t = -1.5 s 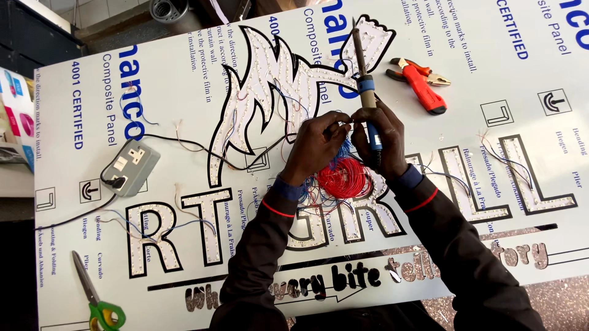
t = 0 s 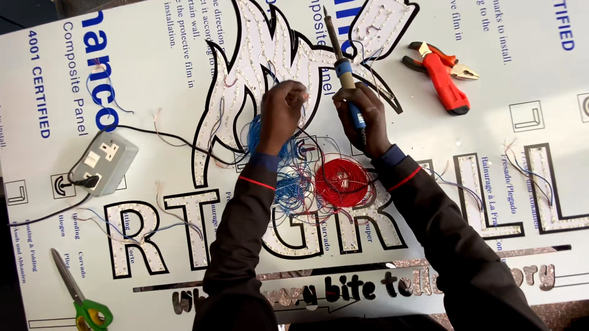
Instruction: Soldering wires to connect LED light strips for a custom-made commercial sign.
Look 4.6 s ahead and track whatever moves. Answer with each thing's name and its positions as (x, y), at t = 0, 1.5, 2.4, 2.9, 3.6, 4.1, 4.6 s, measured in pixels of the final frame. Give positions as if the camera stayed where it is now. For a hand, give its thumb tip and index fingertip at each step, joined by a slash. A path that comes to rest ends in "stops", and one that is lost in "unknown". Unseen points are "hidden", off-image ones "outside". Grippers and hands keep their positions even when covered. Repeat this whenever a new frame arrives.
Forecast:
blue-handled soldering iron: (346, 78) (363, 90) (365, 91) (363, 92) (362, 88) (364, 83) (376, 65)
left hand: (303, 92)/(306, 92) (297, 92)/(296, 96) (298, 91)/(296, 95) (299, 91)/(298, 95) (297, 93)/(296, 96) (298, 94)/(297, 95) (290, 111)/(288, 106)
right hand: (338, 98)/(334, 99) (375, 91)/(370, 85) (379, 93)/(371, 87) (376, 94)/(368, 88) (376, 91)/(368, 85) (378, 90)/(368, 81) (370, 91)/(367, 90)

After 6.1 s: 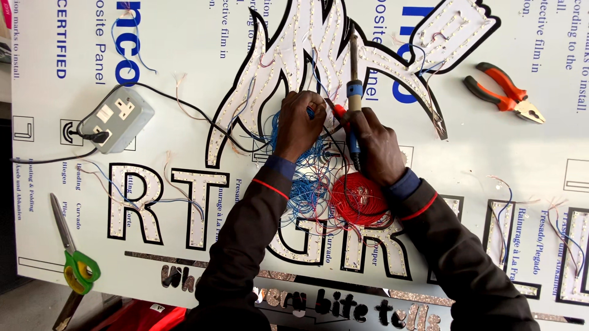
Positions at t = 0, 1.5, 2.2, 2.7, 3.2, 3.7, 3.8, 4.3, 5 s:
blue-handled soldering iron: (354, 95) (351, 60) (344, 63) (348, 60) (352, 60) (349, 62) (347, 61) (372, 59) (369, 67)
red utility knife: (341, 113) (405, 138) stops
left hand: (321, 107)/(322, 105) (324, 99)/(327, 97) (329, 93)/(329, 93) (333, 91)/(332, 88) (318, 74)/(318, 77) (322, 94)/(318, 95) (322, 96)/(318, 96) (324, 97)/(324, 95) (326, 91)/(329, 97)
right hand: (347, 124)/(345, 123) (342, 98)/(339, 94) (336, 94)/(333, 90) (335, 92)/(336, 87) (342, 92)/(340, 86) (339, 95)/(340, 88) (338, 97)/(338, 88) (350, 94)/(354, 88) (351, 101)/(352, 97)

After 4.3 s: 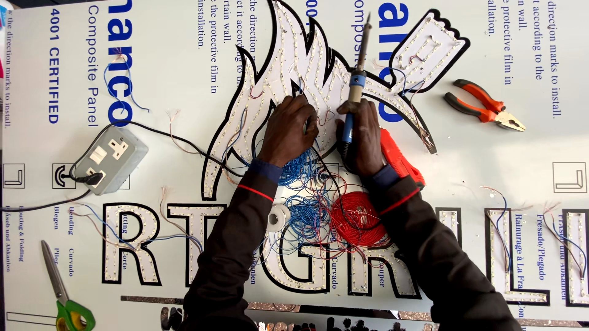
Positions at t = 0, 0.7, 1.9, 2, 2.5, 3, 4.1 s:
blue-handled soldering iron: (356, 85) (354, 93) (344, 82) (348, 82) (377, 123) (382, 156) (362, 165)
left hand: (314, 123)/(313, 121) (315, 118)/(319, 123) (320, 125)/(314, 127) (318, 118)/(316, 121) (323, 120)/(321, 127) (320, 117)/(315, 121) (310, 107)/(315, 117)
right hand: (339, 119)/(342, 113) (340, 125)/(341, 121) (328, 114)/(331, 107) (330, 114)/(334, 109) (353, 150)/(365, 148) (368, 197)/(372, 173) (371, 182)/(372, 163)

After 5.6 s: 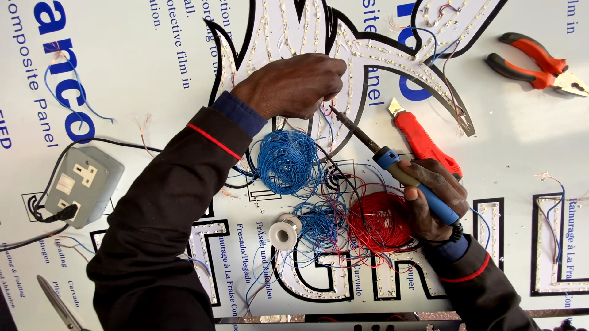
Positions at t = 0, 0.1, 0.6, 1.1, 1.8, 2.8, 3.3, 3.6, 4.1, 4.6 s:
blue-handled soldering iron: (394, 165) (397, 165) (437, 179) (453, 214) (452, 239) outside (503, 231) (584, 246) (492, 245) (439, 230)
large coil of blue wire: (288, 161) (288, 161) (288, 161) (288, 161) (288, 161) (287, 161) (283, 170) (186, 189) (332, 203) (365, 248)
coil of red wire: (382, 222) (382, 222) (382, 222) (382, 222) (382, 222) (382, 222) (382, 222) (382, 222) (382, 222) (389, 250)
left hand: (315, 92)/(318, 103) (315, 93)/(317, 103) (305, 88)/(326, 94) (313, 102)/(325, 97) (315, 121)/(332, 105) (290, 145)/(290, 124) (279, 179)/(273, 159) (180, 221)/(154, 204) (331, 224)/(335, 198) (340, 286)/(351, 264)
right hand: (409, 189)/(405, 166) (413, 189)/(409, 165) (457, 205)/(448, 178) (471, 247)/(463, 212) (467, 270)/(462, 235) outside (470, 264)/(475, 249) (511, 278)/(515, 264) (417, 281)/(439, 271) (392, 274)/(416, 262)

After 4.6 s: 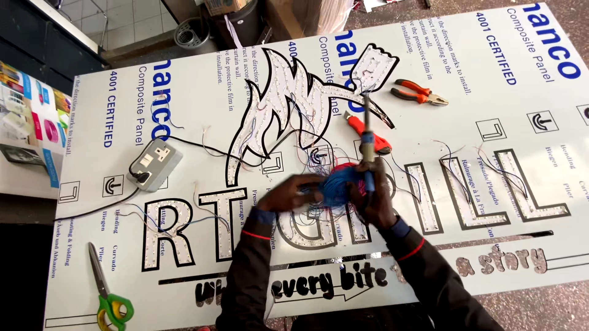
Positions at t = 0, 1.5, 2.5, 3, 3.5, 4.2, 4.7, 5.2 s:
blue-handled soldering iron: (368, 143) (376, 125) (424, 160) (464, 179) (446, 174) (457, 157) (538, 142) (549, 136)
large coil of blue wire: (339, 186) (344, 163) (330, 189) (367, 194) (338, 223) (342, 224) (306, 193) (228, 161)
coil of red wire: (352, 181) (343, 183) (367, 213) (367, 213) (367, 213) (359, 219) (315, 187) (235, 153)
small tangle of blue wire: hidden hidden hidden hidden hidden hidden (312, 232) (298, 220)
white solder spool: hidden hidden (364, 276) hidden hidden hidden (290, 247) (290, 247)
left hand: (322, 192)/(328, 184) (329, 155)/(331, 154) (318, 190)/(318, 190) (347, 197)/(345, 196) (351, 222)/(349, 203) (348, 219)/(353, 183) (310, 193)/(315, 157) (220, 159)/(216, 143)
right hand: (352, 180)/(363, 169) (347, 161)/(365, 152) (398, 193)/(407, 184) (433, 216)/(445, 210) (410, 204)/(427, 197) (428, 204)/(437, 164) (492, 173)/(513, 144) (488, 159)/(500, 138)

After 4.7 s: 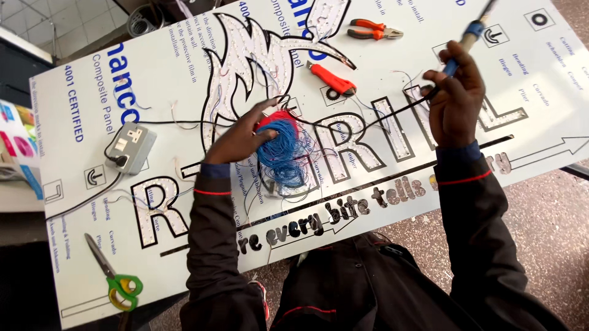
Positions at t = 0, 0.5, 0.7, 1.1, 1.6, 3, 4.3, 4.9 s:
blue-handled soldering iron: (469, 37) (477, 28) (449, 30) (383, 48) (322, 115) (289, 119) (234, 88) (155, 117)
large coil of blue wire: (278, 141) (198, 128) (204, 133) (277, 183) (303, 200) (230, 183) (81, 203) (164, 179)
coil of red wire: (281, 127) (202, 115) (207, 119) (290, 180) (299, 182) (218, 169) (65, 188) (151, 161)
small tangle of blue wire: (289, 175) (276, 170) (276, 170) hidden hidden hidden hidden hidden
left hand: (277, 134)/(276, 101) (189, 125)/(182, 110) (191, 128)/(189, 111) (277, 175)/(279, 160) (306, 194)/(289, 168) (227, 174)/(205, 155) (70, 199)/(52, 167) (138, 183)/(146, 156)
right hand: (436, 77)/(450, 45) (432, 66)/(437, 40) (415, 72)/(409, 49) (372, 94)/(356, 73) (325, 151)/(313, 132) (295, 153)/(284, 132) (234, 117)/(224, 102) (158, 180)/(153, 130)

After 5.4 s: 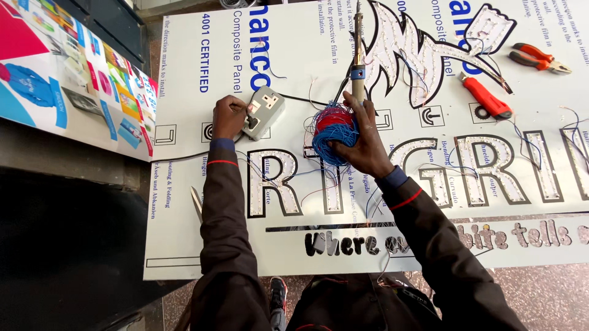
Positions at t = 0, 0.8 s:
blue-handled soldering iron: (358, 78) (371, 91)
large coil of blue wire: (335, 142) (347, 152)
coil of red wire: (334, 120) (348, 133)
left hand: (249, 110)/(247, 107) (242, 98)/(244, 95)
right hand: (331, 147)/(346, 95) (343, 153)/(360, 104)

